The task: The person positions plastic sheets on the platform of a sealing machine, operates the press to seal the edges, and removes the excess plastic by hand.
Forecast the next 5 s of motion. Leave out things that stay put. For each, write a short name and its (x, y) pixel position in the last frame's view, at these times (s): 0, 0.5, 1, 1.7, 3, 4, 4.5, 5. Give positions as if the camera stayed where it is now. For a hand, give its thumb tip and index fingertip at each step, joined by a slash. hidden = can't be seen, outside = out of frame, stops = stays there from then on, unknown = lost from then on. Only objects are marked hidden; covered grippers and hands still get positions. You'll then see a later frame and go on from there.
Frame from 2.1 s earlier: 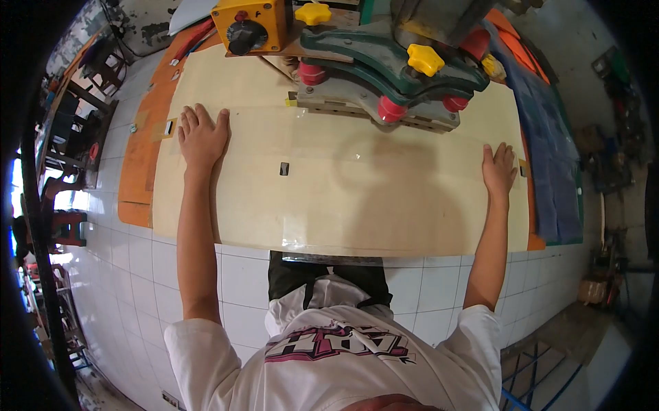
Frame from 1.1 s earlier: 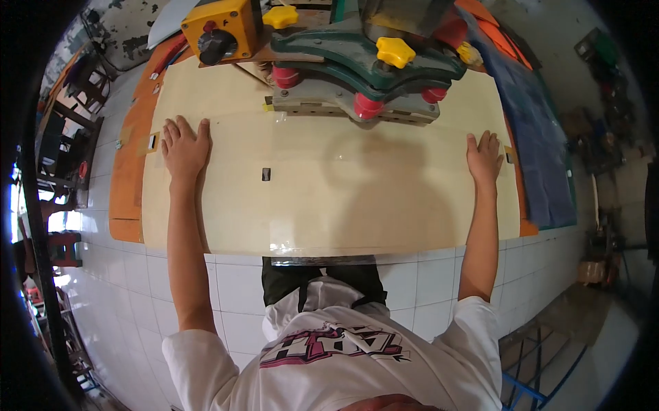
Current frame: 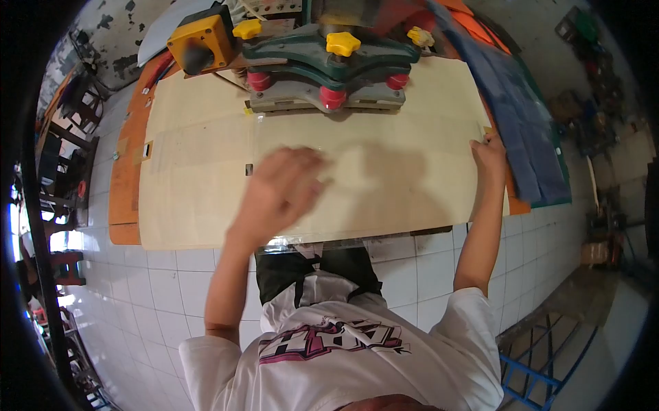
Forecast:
left hand: (316, 187)/(321, 160) (390, 155)/(389, 143) (394, 144)/(390, 124) (395, 145)/(390, 124) (396, 147)/(393, 120) (396, 143)/(397, 122) stops
right hand: (474, 140)/(486, 137) (464, 151)/(462, 146) (448, 192)/(444, 188) (440, 210)/(437, 205) (442, 217)/(437, 212) (430, 237)/(425, 223) (418, 236)/(422, 225) (416, 237)/(422, 224)

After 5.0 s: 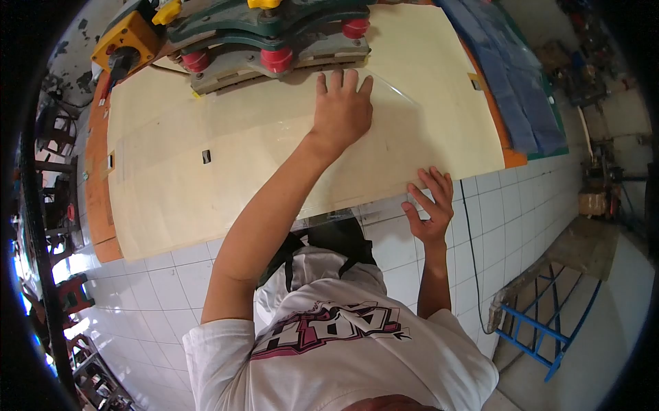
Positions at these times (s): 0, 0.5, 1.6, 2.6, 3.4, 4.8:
long clear plastic sheet: (271, 116) (271, 116) (273, 117) (253, 121) (239, 125) (245, 129)
left hand: (365, 103)/(367, 79) (363, 101)/(366, 78) (123, 149)/(113, 149) (107, 149)/(100, 150) (136, 214)/(135, 203) (201, 239)/(199, 228)
right hand: (402, 202)/(407, 186) (404, 157)/(406, 141) (229, 164)/(210, 130) (211, 128)/(198, 117) (215, 128)/(198, 113) (214, 128)/(198, 108)

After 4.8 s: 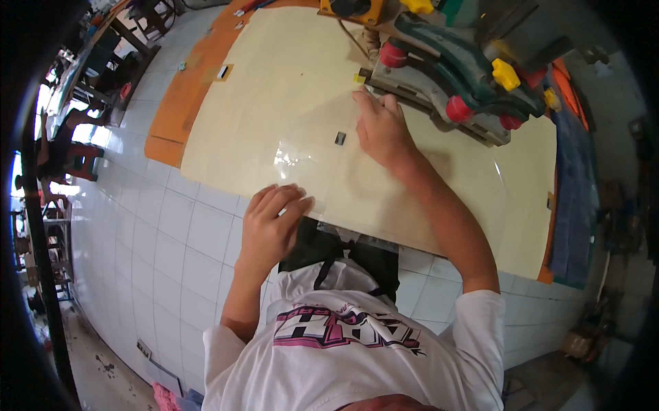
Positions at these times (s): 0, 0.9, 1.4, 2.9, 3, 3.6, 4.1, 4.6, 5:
left hand: (300, 208)/(308, 199) (299, 221)/(307, 216) (295, 223)/(304, 215) (321, 221)/(323, 219) (320, 223)/(322, 220) (320, 220)/(322, 224) (324, 219)/(323, 225) (321, 222)/(322, 226) (271, 168)/(267, 159)

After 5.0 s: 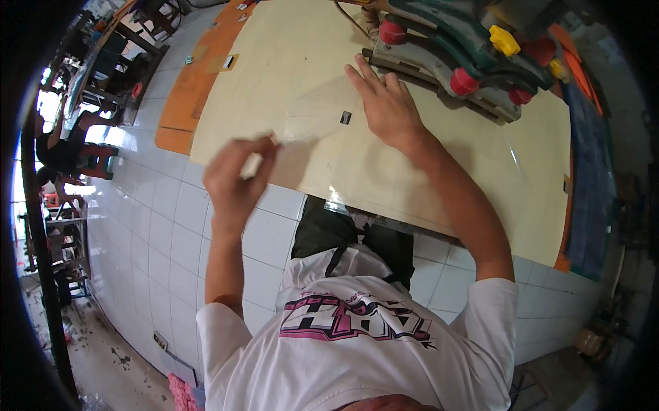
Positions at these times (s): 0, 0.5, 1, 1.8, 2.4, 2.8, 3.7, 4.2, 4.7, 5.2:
long clear plastic sheet: (404, 121) (409, 120) (409, 118) (406, 114) (408, 114) (405, 114) (437, 128) (433, 126) (429, 121) (418, 116)
left hand: (273, 145)/(267, 136) (230, 20)/(227, 7) (357, 101)/(359, 78) (358, 105)/(362, 82) (355, 109)/(360, 85) (360, 105)/(356, 81) (377, 101)/(365, 86) (377, 101)/(366, 86) (375, 101)/(364, 85) (331, 75)/(309, 56)
right hand: (369, 100)/(353, 71) (367, 99)/(357, 74) (366, 100)/(366, 91) (400, 130)/(398, 88) (458, 154)/(470, 136) (459, 156)/(470, 138) (542, 182)/(560, 174) (527, 147)/(547, 152) (527, 147)/(547, 152) (531, 151)/(549, 155)

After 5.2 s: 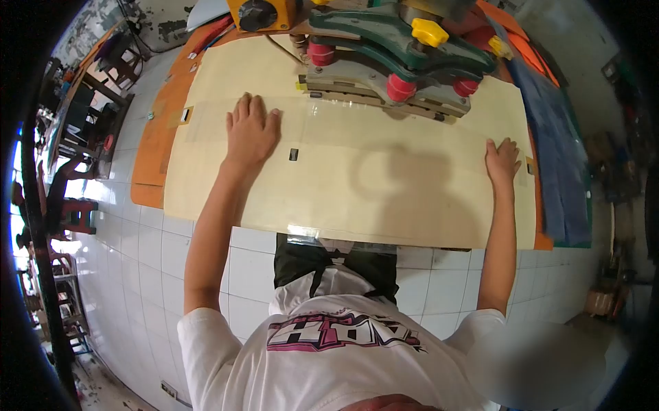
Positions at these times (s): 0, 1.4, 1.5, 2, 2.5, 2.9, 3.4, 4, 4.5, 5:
long clear plastic sheet: (366, 134) (341, 143) (340, 142) (374, 144) (368, 147) (364, 149) (367, 138) (369, 131) (363, 131) (357, 123)
left hand: (275, 112)/(254, 97) (247, 104)/(211, 94) (247, 104)/(212, 94) (242, 103)/(213, 91) unknown

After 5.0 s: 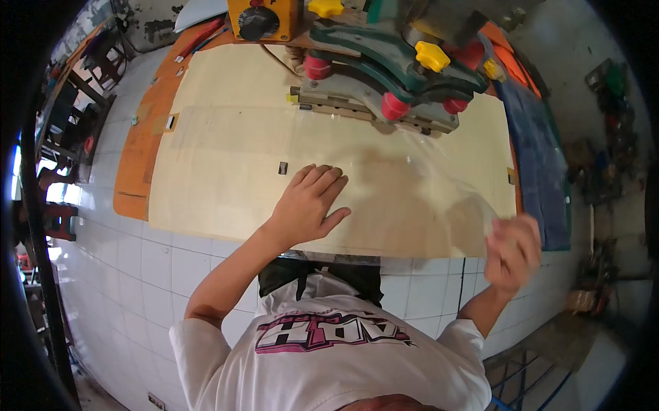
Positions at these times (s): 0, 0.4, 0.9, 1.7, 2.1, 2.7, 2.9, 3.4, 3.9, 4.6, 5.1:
long clear plastic sheet: (352, 146) (382, 185) (407, 220) (409, 220) (358, 196) (354, 191) (353, 189) (354, 189) (344, 177) (332, 177) (330, 175)
left hand: (346, 211)/(345, 179) (345, 210)/(345, 179) (347, 218)/(345, 178) (260, 139)/(268, 134) (190, 146)/(193, 132) (122, 183)/(119, 167) (130, 186)/(128, 178) (119, 153)/(126, 160) (128, 138)/(134, 144) (150, 130)/(149, 148) (151, 128)/(150, 139)
right hand: (491, 234)/(493, 236) (568, 324)/(578, 323) (597, 310)/(598, 302) (603, 333)/(611, 318) (576, 249)/(575, 244) (524, 193)/(513, 184) (520, 192)/(512, 182) (527, 185)/(522, 186) (541, 189)/(539, 187) (539, 191)/(532, 202) (536, 186)/(529, 195)

